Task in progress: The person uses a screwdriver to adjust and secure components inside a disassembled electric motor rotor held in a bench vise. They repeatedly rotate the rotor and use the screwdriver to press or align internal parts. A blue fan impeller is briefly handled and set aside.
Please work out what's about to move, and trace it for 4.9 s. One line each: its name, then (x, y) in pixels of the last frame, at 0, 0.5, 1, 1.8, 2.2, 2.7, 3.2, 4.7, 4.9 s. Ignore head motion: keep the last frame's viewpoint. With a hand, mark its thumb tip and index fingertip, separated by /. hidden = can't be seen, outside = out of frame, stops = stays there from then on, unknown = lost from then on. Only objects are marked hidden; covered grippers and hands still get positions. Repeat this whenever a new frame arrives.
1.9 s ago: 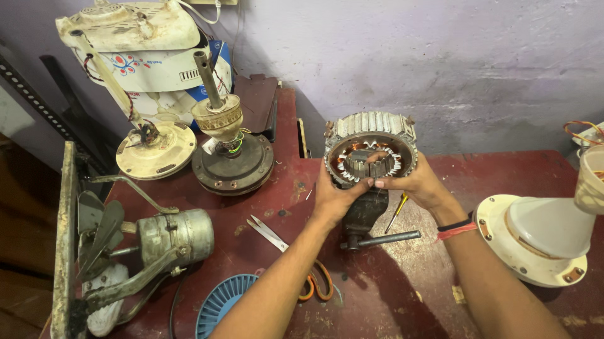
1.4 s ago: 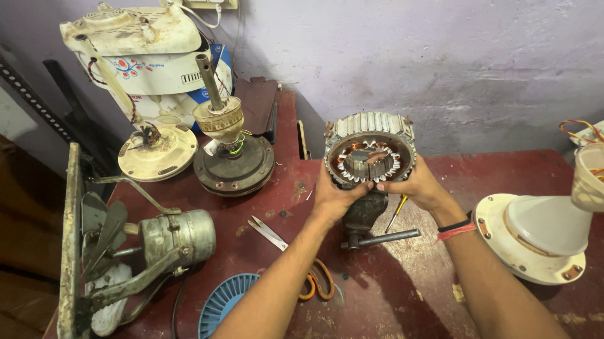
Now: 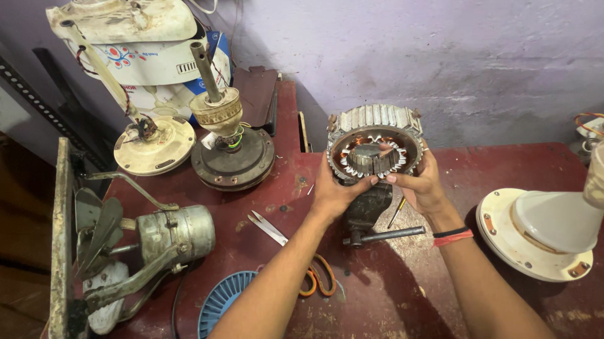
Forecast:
left hand: (376, 179)/(349, 146) (383, 182)/(347, 151) (380, 182)/(348, 149) (380, 184)/(348, 151) (336, 179)/(317, 145) (376, 206)/(391, 180) (343, 189)/(350, 188) (311, 158)/(290, 175) (364, 180)/(348, 182)
right hand: (389, 178)/(395, 139) (397, 175)/(391, 143) (401, 177)/(396, 146) (396, 181)/(401, 138) (404, 190)/(423, 171) (392, 203)/(396, 203) (385, 210)/(395, 211) (382, 210)/(390, 212) (394, 187)/(424, 158)

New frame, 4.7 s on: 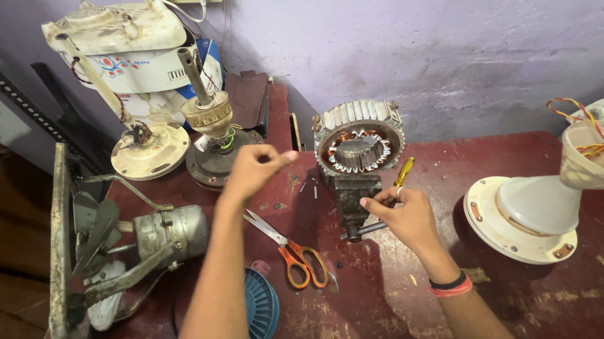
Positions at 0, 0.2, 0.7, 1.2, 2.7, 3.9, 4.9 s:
left hand: (296, 154)/(277, 171) (347, 172)/(332, 175) (358, 184)/(356, 154) (360, 195)/(355, 146) (361, 187)/(368, 172) (364, 189)/(375, 170) (349, 182)/(359, 157)
right hand: (368, 202)/(377, 204) (378, 179)/(406, 149) (370, 173)/(369, 141) (368, 175)/(368, 143) (388, 171)/(396, 132) (385, 182)/(387, 176) (369, 163)/(375, 160)

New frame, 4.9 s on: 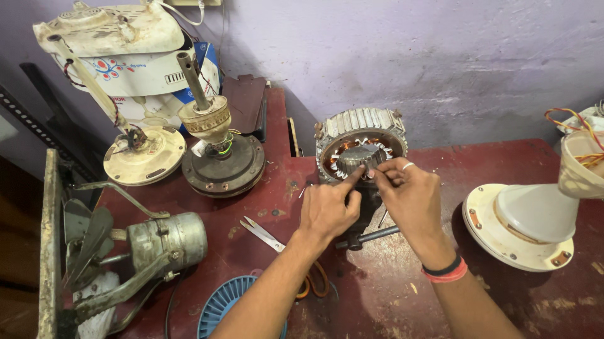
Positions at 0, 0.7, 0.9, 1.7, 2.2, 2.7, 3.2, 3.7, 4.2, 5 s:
left hand: (354, 190)/(364, 165) (363, 195)/(372, 181) (361, 198)/(373, 182) (356, 196)/(367, 177) (359, 188)/(366, 171) (369, 178)/(367, 165) (367, 179)/(364, 162) (365, 178)/(365, 161) (359, 178)/(362, 162) (366, 173)/(366, 162)
right hand: (374, 171)/(380, 168) (378, 181)/(378, 181) (377, 175)/(383, 179) (370, 198)/(373, 200) (379, 181)/(377, 185) (375, 176)/(405, 126) (381, 177)/(391, 135) (390, 179)/(405, 173) (381, 181)/(383, 183) (380, 174)/(387, 176)

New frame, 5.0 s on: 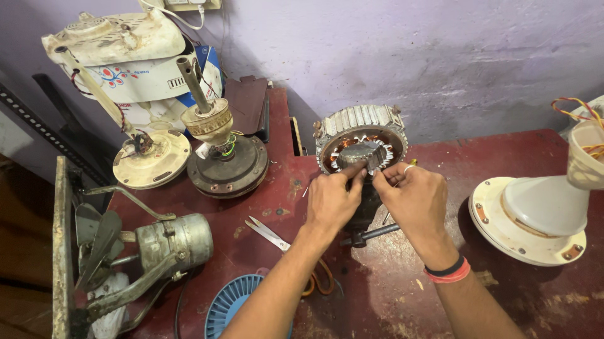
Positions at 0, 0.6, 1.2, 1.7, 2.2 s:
right hand: (378, 171)/(385, 173) (377, 190)/(384, 184) (375, 170)/(378, 162) (372, 181)/(375, 179) (376, 169)/(380, 163)

